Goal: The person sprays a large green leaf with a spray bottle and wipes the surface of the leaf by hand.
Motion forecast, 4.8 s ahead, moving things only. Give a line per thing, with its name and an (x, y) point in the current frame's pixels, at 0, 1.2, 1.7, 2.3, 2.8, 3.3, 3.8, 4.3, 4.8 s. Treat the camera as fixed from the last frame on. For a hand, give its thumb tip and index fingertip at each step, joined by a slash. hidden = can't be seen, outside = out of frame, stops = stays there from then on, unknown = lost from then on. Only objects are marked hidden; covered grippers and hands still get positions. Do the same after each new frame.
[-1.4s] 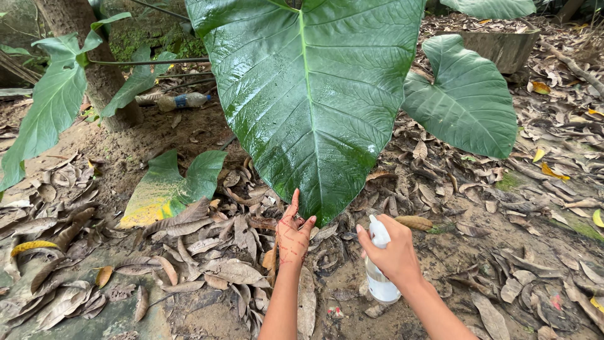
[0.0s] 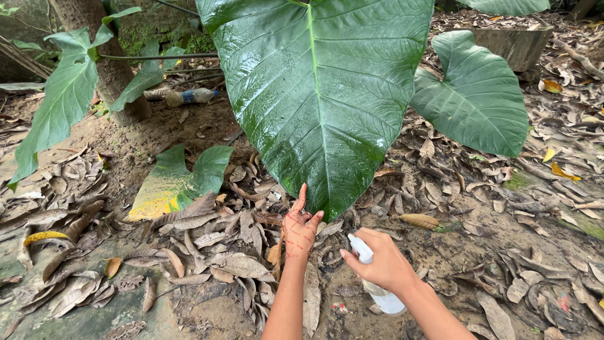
clear spray bottle with white nozzle: (377, 277) (369, 268) (366, 265) (367, 267) (364, 254) (360, 238) (359, 239) (355, 241) (352, 240)
left hand: (321, 214)/(304, 183) (329, 222)/(317, 183) (329, 224)/(319, 185) (327, 224)/(318, 186) (327, 224)/(317, 188) (322, 238)/(317, 202) (325, 243)/(319, 205) stops
right hand: (345, 254)/(357, 248) (337, 242)/(348, 234) (335, 241)/(347, 235) (334, 242)/(349, 238) (338, 221)/(353, 224) (337, 203)/(351, 210) (337, 204)/(350, 211) (332, 209)/(346, 211) (326, 211)/(341, 211)

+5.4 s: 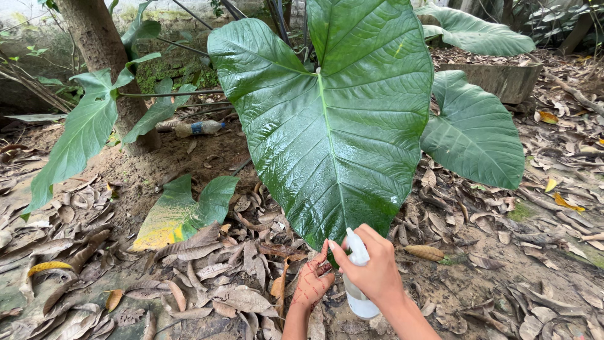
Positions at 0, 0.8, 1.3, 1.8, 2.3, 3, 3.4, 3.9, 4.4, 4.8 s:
clear spray bottle with white nozzle: (360, 277) (373, 285) (377, 286) (379, 286) (385, 289) (390, 295) (395, 301) (398, 306) (386, 319) (380, 315)
large glossy green leaf: (329, 137) (329, 134) (328, 134) (327, 134) (319, 127) stops
left hand: (331, 276)/(327, 238) (330, 275)/(326, 237) (329, 275)/(324, 236) (329, 275)/(324, 236) (322, 259)/(311, 230) stops
right hand: (333, 245)/(348, 249) (345, 253)/(362, 254) (351, 251)/(367, 255) (354, 252)/(370, 258) (359, 257)/(372, 257) (363, 263)/(379, 266) (367, 269)/(384, 271) (366, 276)/(384, 277) (347, 297)/(357, 289) (344, 295)/(362, 293)

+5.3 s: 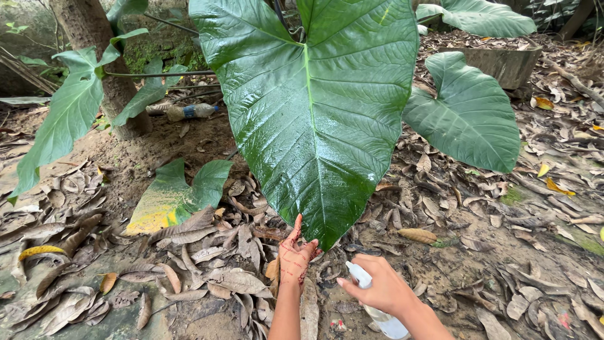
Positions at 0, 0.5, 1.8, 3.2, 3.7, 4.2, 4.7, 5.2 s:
clear spray bottle with white nozzle: (377, 302) (378, 297) (366, 279) (364, 280) (368, 283) (374, 281) (378, 285) (384, 288)
right hand: (341, 280)/(353, 266) (340, 274)/(354, 275) (336, 251)/(352, 253) (334, 250)/(350, 252) (334, 257)/(348, 262) (344, 247)/(355, 254) (346, 251)/(359, 257) (353, 253)/(370, 261)

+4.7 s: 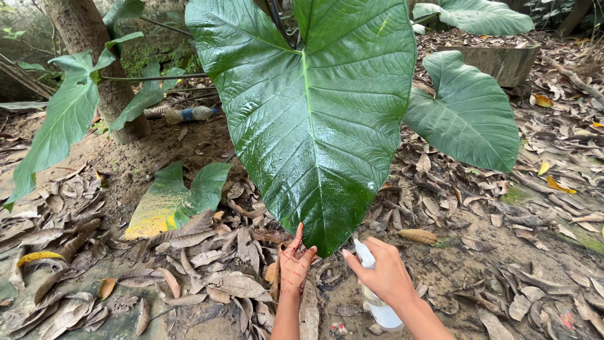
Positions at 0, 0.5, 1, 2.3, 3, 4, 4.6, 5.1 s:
clear spray bottle with white nozzle: (378, 287) (384, 290) (391, 292) (389, 308) (387, 309) (383, 308) (364, 301) (364, 302)
right hand: (346, 254)/(359, 260) (353, 255)/(369, 264) (360, 258)/(373, 265) (351, 279)/(365, 282) (347, 282)/(363, 286) (343, 282)/(359, 283) (327, 281)/(342, 282) (325, 279)/(343, 281)

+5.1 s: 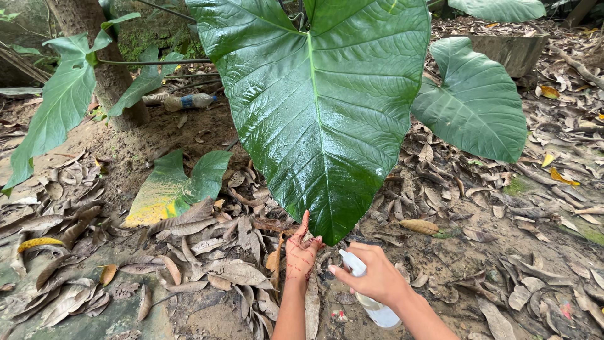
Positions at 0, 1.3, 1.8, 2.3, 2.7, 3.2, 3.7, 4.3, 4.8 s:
clear spray bottle with white nozzle: (369, 290) (380, 284) (381, 285) (384, 283) (384, 281) (379, 284) (362, 287) (363, 285) (358, 288)
left hand: (319, 238)/(307, 210) (318, 241)/(306, 213) (318, 242)/(306, 213) (319, 241)/(306, 213) (318, 241)/(306, 213) (317, 241)/(306, 213) (315, 242)/(280, 212) stops
right hand: (331, 267)/(349, 270) (347, 257)/(360, 261) (348, 256)/(361, 260) (351, 252)/(366, 257) (354, 252)/(366, 257) (344, 257)/(360, 262) (328, 265)/(342, 266) (327, 263)/(342, 267) (320, 267)/(337, 264)

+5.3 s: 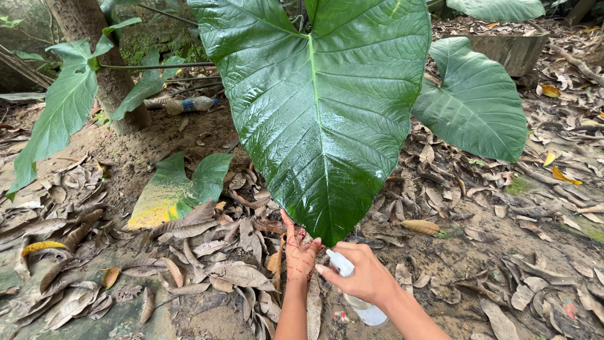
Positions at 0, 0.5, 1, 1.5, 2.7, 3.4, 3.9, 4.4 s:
clear spray bottle with white nozzle: (358, 288) (357, 288) (356, 287) (356, 286) (360, 281) (366, 277) (383, 262) (378, 246)
large glossy green leaf: (317, 107) (319, 107) (318, 105) (318, 105) (317, 108) (320, 108) (318, 120) (319, 128)
left hand: (317, 242)/(279, 213) (316, 242)/(280, 213) (317, 243)/(280, 213) (316, 242)/(280, 212) (317, 244)/(280, 213) (319, 246)/(283, 216) (314, 257)/(280, 226) (316, 266)/(284, 231)
right hand: (320, 268)/(333, 259) (318, 265)/(335, 271) (319, 263)/(336, 266) (320, 264)/(334, 270) (330, 253)/(342, 248) (338, 246)/(348, 246) (367, 226)/(380, 210) (373, 213)/(368, 204)

